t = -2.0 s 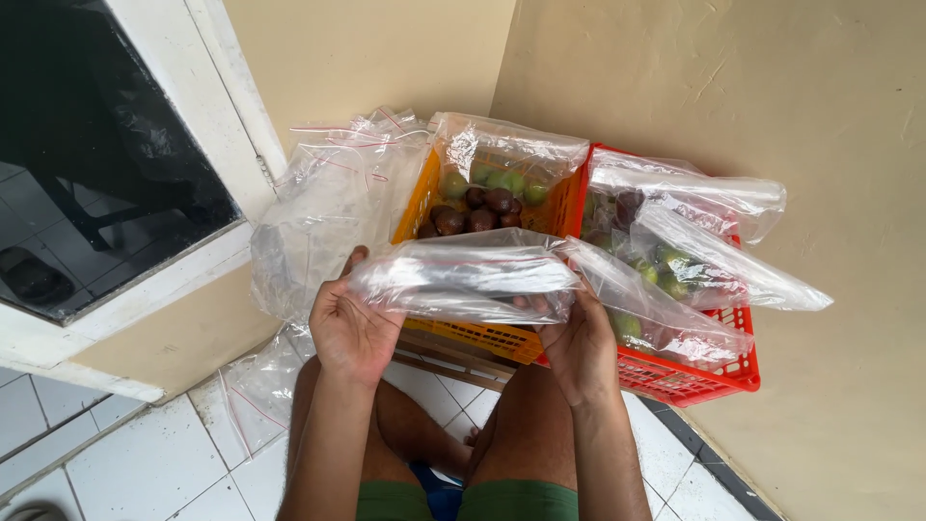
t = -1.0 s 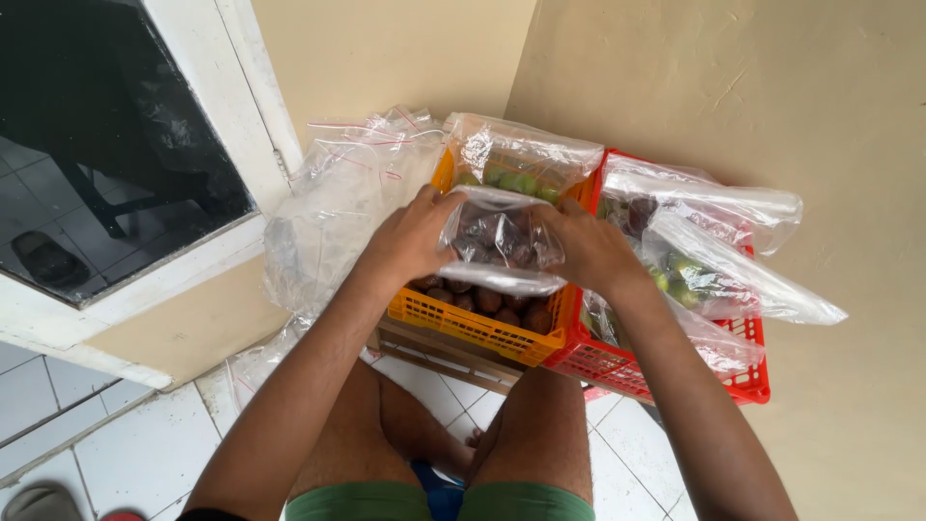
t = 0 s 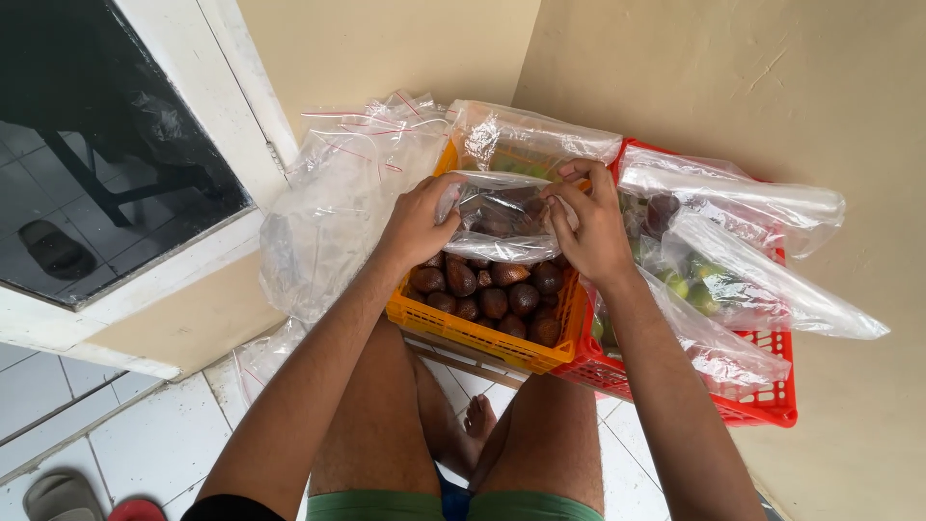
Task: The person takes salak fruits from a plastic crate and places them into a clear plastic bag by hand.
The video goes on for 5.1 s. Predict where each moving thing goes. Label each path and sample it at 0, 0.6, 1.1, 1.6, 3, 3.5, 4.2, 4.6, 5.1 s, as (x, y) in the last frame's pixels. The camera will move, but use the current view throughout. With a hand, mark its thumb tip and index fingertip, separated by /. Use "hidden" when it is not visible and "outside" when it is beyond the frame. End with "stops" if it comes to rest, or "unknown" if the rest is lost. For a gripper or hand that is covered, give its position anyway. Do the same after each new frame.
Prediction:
left hand: (454, 215)/(467, 180) (455, 219)/(466, 182) (448, 217)/(464, 179) (455, 220)/(468, 178) (448, 213)/(461, 161) (447, 212)/(467, 165) (447, 216)/(464, 170) (443, 209)/(466, 175) (447, 212)/(465, 182)
right hand: (554, 197)/(545, 197) (524, 222)/(514, 218) (453, 293)/(452, 265) (470, 202)/(474, 184) (470, 227)/(469, 211) (451, 227)/(441, 214) (461, 218)/(452, 208) (491, 189)/(483, 191) (515, 150)/(508, 154)

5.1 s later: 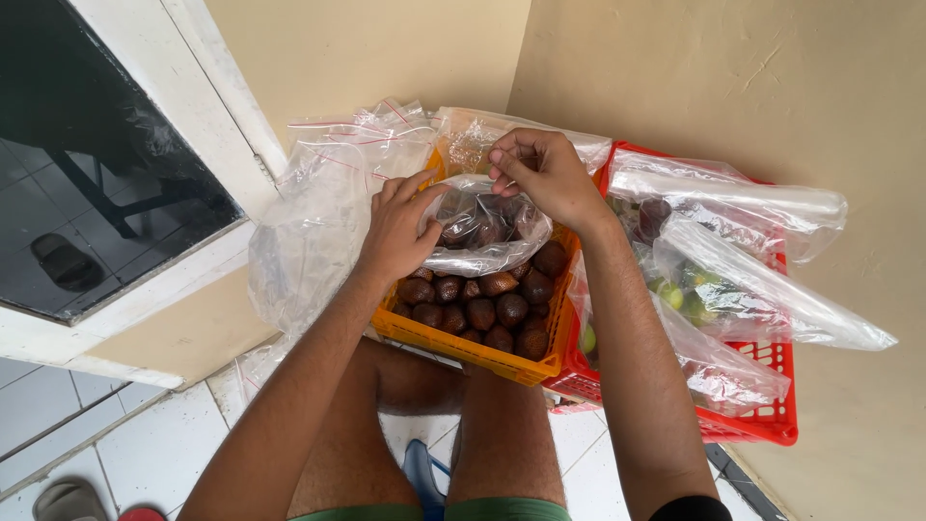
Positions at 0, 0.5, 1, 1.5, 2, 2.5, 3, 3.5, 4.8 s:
right hand: (493, 158)/(487, 162) (463, 313)/(454, 302) (477, 318)/(476, 311) (464, 327)/(460, 294) (447, 227)/(439, 222) (439, 228)/(437, 207) (453, 220)/(450, 212) (460, 218)/(453, 211) (482, 284)/(498, 260)

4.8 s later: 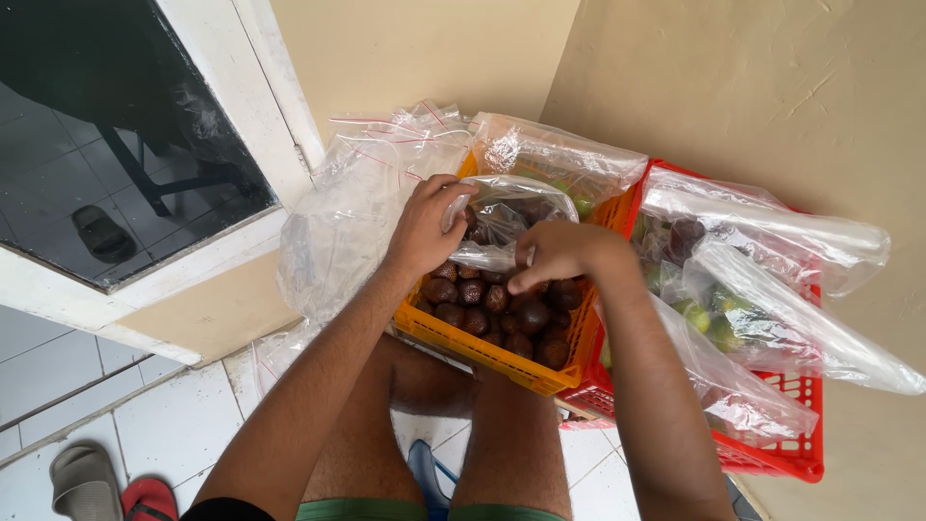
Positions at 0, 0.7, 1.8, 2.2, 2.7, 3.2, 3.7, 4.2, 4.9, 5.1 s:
reddish-brown salak fruit: (495, 297) (495, 297) (495, 297) (495, 297) (495, 297) (497, 299) (503, 215) (491, 215) (488, 207) (486, 205)
right hand: (508, 288)/(524, 267) (482, 254)/(472, 227) (497, 232)/(490, 217) (490, 237)/(490, 233) (499, 294)/(488, 291) (496, 292)/(490, 288) (506, 213)/(509, 203) (499, 226)/(496, 207) (498, 224)/(495, 196) (502, 220)/(494, 195)

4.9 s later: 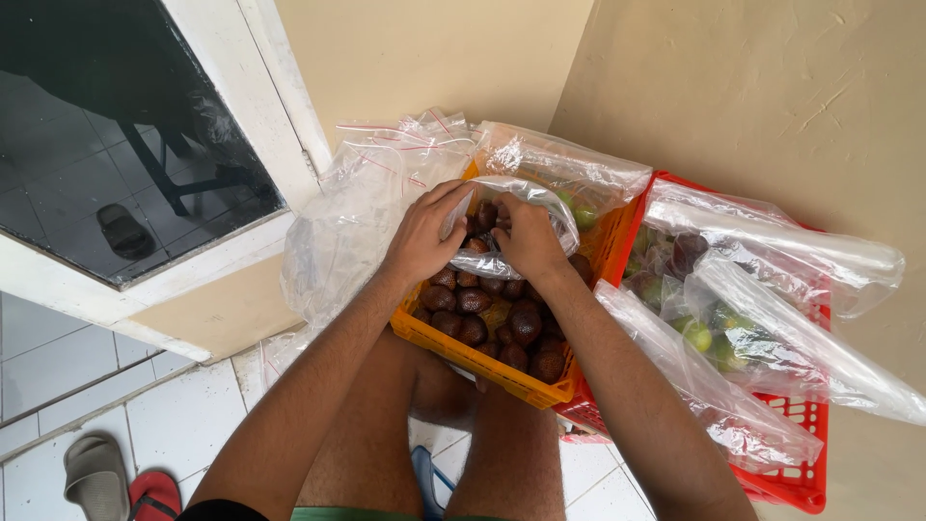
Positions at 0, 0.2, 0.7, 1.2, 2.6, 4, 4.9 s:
right hand: (497, 232)/(495, 204) (501, 229)/(494, 204) (502, 223)/(499, 214) (507, 299)/(506, 288) (498, 232)/(484, 203) (487, 255)/(483, 239) (497, 254)/(496, 236)

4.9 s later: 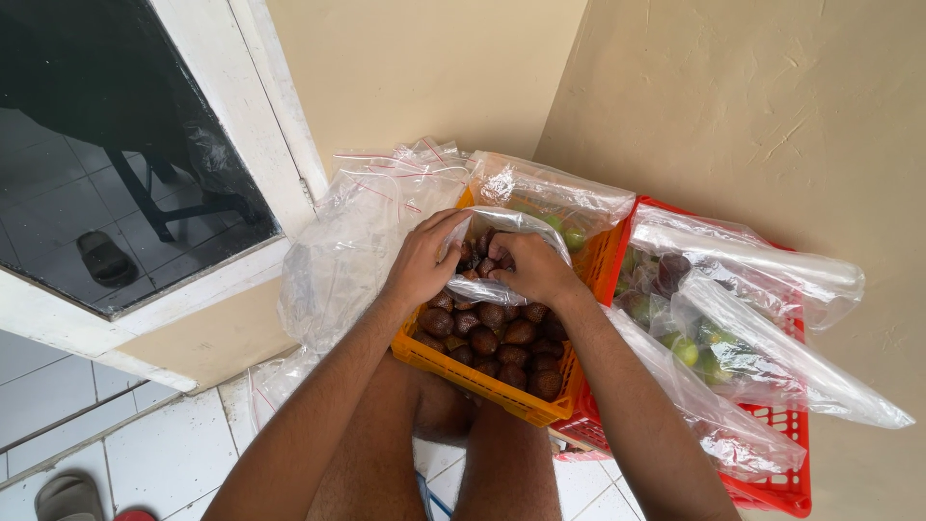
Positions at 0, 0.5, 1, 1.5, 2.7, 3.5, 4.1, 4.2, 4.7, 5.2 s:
clear zip-top plastic bag: (501, 258) (501, 259) (510, 260) (511, 255) (515, 250) (514, 246) (514, 246) (521, 245) (510, 237) (509, 234)
left hand: (456, 242)/(475, 209) (454, 242)/(474, 211) (462, 257)/(464, 208) (450, 268)/(448, 241) (445, 212)/(442, 219) (442, 208)/(436, 215) (468, 193)/(460, 211) (477, 193)/(465, 204) (437, 192)/(431, 199) (415, 194)/(421, 191)
right hand: (494, 278)/(493, 260) (512, 243)/(512, 235) (543, 251)/(550, 227) (571, 233)/(567, 206) (575, 238)/(558, 205) (580, 233)/(565, 203) (555, 238)/(555, 223) (551, 239)/(552, 225) (586, 224)/(577, 195) (596, 207)/(591, 192)

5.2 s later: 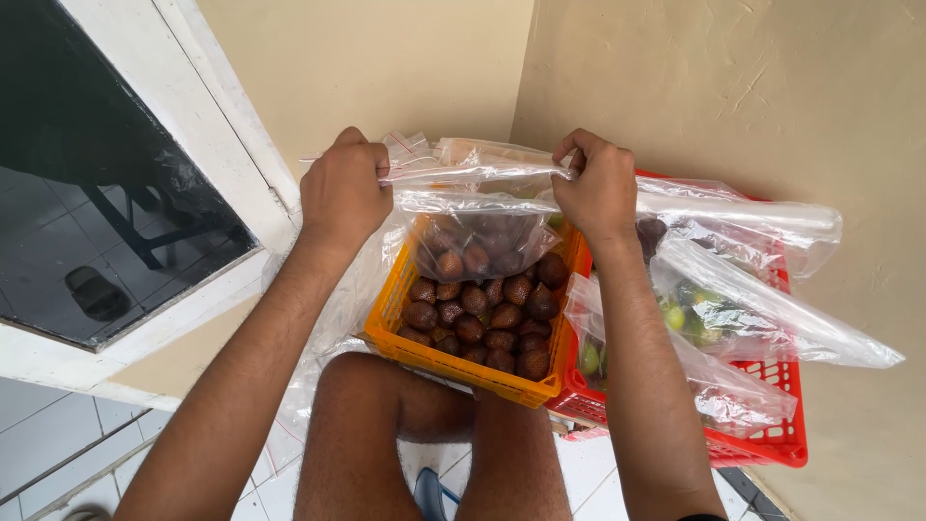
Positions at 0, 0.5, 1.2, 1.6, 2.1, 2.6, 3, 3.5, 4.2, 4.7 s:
left hand: (376, 187)/(381, 184) (388, 177)/(388, 171) (403, 196)/(410, 171) (351, 178)/(351, 191) (344, 171)/(337, 173) (389, 173)/(392, 174) (337, 167)/(343, 165) (396, 184)/(404, 178) (381, 168)/(378, 163) (305, 167)/(321, 157)
right hand: (563, 179)/(556, 164) (555, 180)/(555, 146) (553, 173)/(541, 138) (568, 175)/(562, 156) (576, 170)/(565, 145) (551, 178)/(545, 149) (569, 169)/(554, 145) (569, 170)/(549, 153) (567, 175)/(563, 135) (609, 167)/(565, 172)

